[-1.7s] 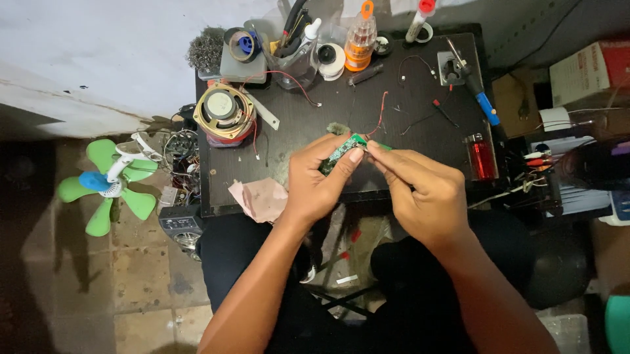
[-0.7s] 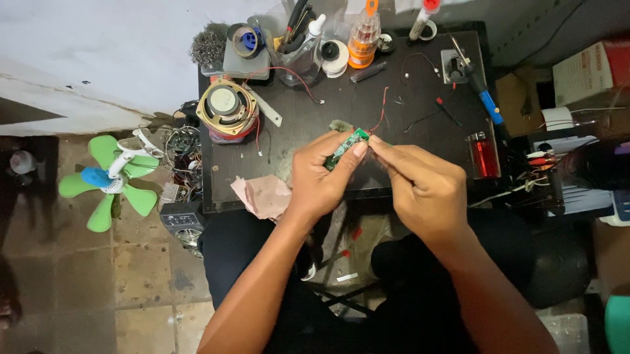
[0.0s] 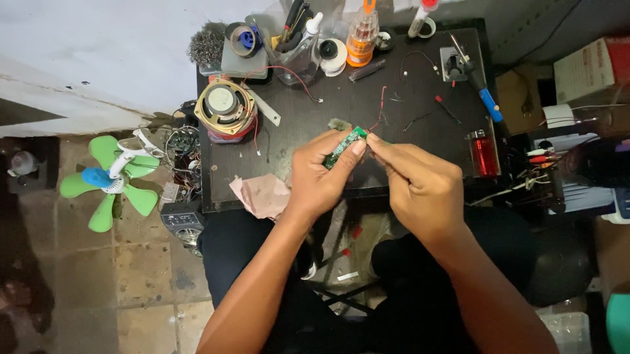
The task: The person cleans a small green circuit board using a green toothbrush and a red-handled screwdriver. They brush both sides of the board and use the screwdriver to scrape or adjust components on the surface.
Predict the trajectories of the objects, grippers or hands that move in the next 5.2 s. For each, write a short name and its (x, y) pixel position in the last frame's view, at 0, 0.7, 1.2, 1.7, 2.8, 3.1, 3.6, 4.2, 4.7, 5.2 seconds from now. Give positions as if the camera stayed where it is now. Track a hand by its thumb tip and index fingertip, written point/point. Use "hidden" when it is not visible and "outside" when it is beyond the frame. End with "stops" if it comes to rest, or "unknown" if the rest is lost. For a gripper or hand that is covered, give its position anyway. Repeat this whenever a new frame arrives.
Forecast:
small green circuit board: (345, 147) (346, 147) (343, 148) (344, 149) (345, 149) (345, 150) (345, 148) (321, 140) (322, 142) (327, 138)
green toothbrush: (342, 125) (342, 125) (342, 125) (342, 125) (342, 125) (342, 125) (342, 125) (342, 125) (367, 142) (365, 133)
red-handled screwdriver: hidden hidden (364, 143) (368, 141) hidden hidden (379, 139) (388, 137) (351, 160) (351, 160)
left hand: (360, 142)/(367, 144) (362, 141)/(366, 142) (367, 145)/(368, 134) (368, 142)/(370, 134) (369, 146)/(371, 141) (370, 147)/(370, 141) (373, 144)/(369, 134) (297, 117)/(328, 118) (291, 117)/(336, 121) (294, 118)/(335, 117)
right hand: (387, 150)/(366, 140) (384, 147)/(367, 141) (386, 143)/(373, 137) (386, 147)/(373, 142) (387, 146)/(372, 142) (388, 146)/(373, 144) (388, 146)/(372, 142) (406, 137)/(400, 120) (382, 149)/(383, 139) (393, 129)/(387, 122)

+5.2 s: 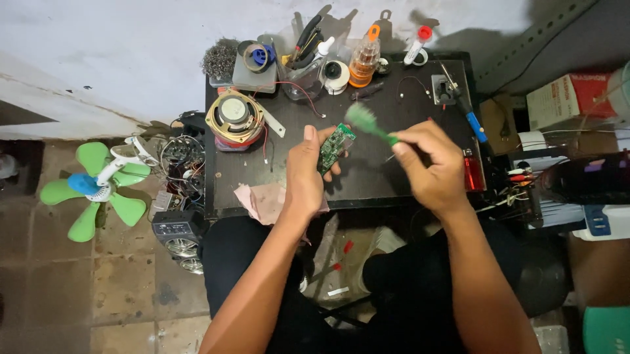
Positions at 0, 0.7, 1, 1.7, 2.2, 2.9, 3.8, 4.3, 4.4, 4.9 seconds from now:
small green circuit board: (335, 148) (328, 148) (325, 147) (330, 146) (328, 146) (330, 145) (326, 135) (344, 136) (347, 136) (366, 125)
green toothbrush: (389, 139) (384, 144) (380, 147) (379, 150) (386, 136) (375, 153) (376, 169) (374, 141) (376, 137) (407, 126)
left hand: (306, 128)/(342, 130) (298, 127)/(336, 128) (295, 125)/(334, 123) (298, 126)/(338, 122) (294, 124)/(334, 122) (294, 127)/(337, 122) (281, 121)/(334, 115) (290, 124)/(359, 112) (293, 129)/(360, 115) (359, 140)/(357, 127)
right hand: (397, 142)/(392, 136) (391, 147)/(388, 144) (388, 151)/(382, 150) (385, 151)/(377, 144) (396, 141)/(391, 131) (383, 155)/(376, 146) (381, 170)/(375, 166) (354, 159)/(354, 154) (354, 157)/(353, 159) (376, 151)/(374, 151)

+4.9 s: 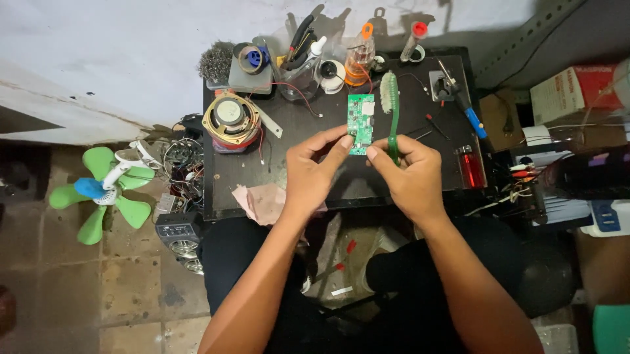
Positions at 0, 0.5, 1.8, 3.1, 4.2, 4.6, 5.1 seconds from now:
small green circuit board: (360, 124) (342, 140) (318, 131) (311, 129) (317, 128) (318, 129) (322, 131)
green toothbrush: (394, 123) (384, 125) hidden (353, 147) (362, 155) (382, 142) (396, 129)
left hand: (353, 138)/(351, 126) (315, 123)/(355, 120) (294, 123)/(321, 102) (282, 124)/(309, 100) (291, 126)/(312, 101) (294, 125)/(318, 102) (298, 125)/(324, 101)
right hand: (372, 149)/(370, 149) (361, 159)/(359, 160) (357, 155)/(355, 169) (362, 153)/(356, 160) (371, 160)/(365, 162) (389, 145)/(389, 146) (405, 133)/(402, 125)

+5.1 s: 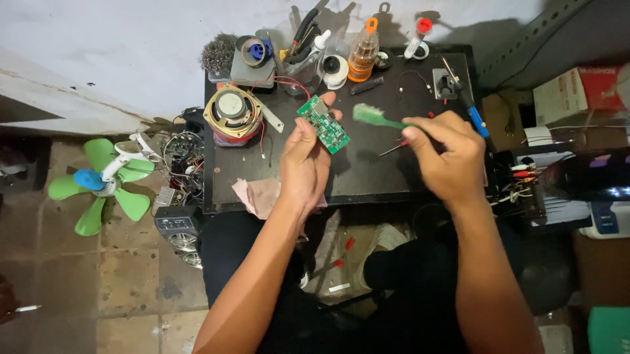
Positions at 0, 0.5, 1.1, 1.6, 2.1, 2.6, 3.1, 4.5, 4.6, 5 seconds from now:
small green circuit board: (324, 125) (334, 133) (344, 142) (335, 152) (330, 149) (344, 146) (347, 140) stops
green toothbrush: (398, 125) (380, 137) (394, 129) (380, 140) (396, 125) (381, 170) (380, 172) (369, 188) (369, 186) (376, 187)
left hand: (299, 118)/(327, 95) (314, 125)/(343, 104) (325, 126)/(355, 117) (326, 126)/(347, 137) (321, 122)/(342, 139) (326, 127)/(340, 141) (333, 132)/(349, 138) (333, 137)/(346, 130) (332, 136)/(346, 127) (327, 135)/(341, 126)
right hand: (407, 129)/(404, 121) (390, 140)/(390, 129) (405, 133)/(406, 120) (389, 142)/(388, 130) (406, 131)/(404, 127) (348, 152)/(356, 142) (356, 147)/(361, 141) (348, 152)/(356, 154) (347, 151)/(355, 153) (349, 151)/(349, 151)

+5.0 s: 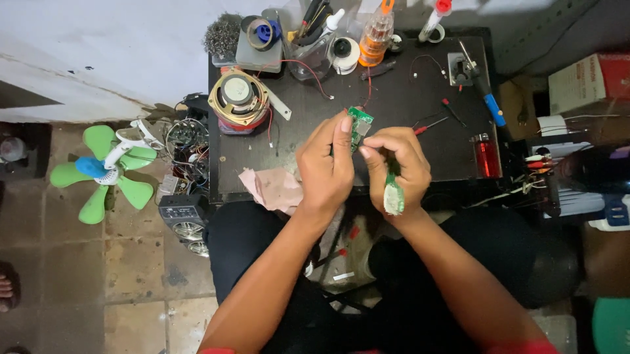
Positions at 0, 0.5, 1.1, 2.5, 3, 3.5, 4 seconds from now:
small green circuit board: (359, 127) (357, 128) (359, 127) (342, 122) (339, 127) (339, 131) (333, 135)
green toothbrush: (392, 179) (381, 182) (386, 179) (378, 142) (401, 120) (373, 138) (375, 134)
left hand: (341, 124)/(356, 114) (340, 123)/(355, 115) (345, 122)/(359, 118) (314, 117)/(340, 108) (309, 119)/(337, 112) (302, 102)/(355, 110) (305, 103)/(362, 115)
right hand: (364, 141)/(364, 141) (363, 143)/(363, 143) (367, 139)/(367, 139) (388, 138)/(394, 141) (409, 122)/(409, 129) (382, 136)/(383, 136) (385, 134)/(389, 138)

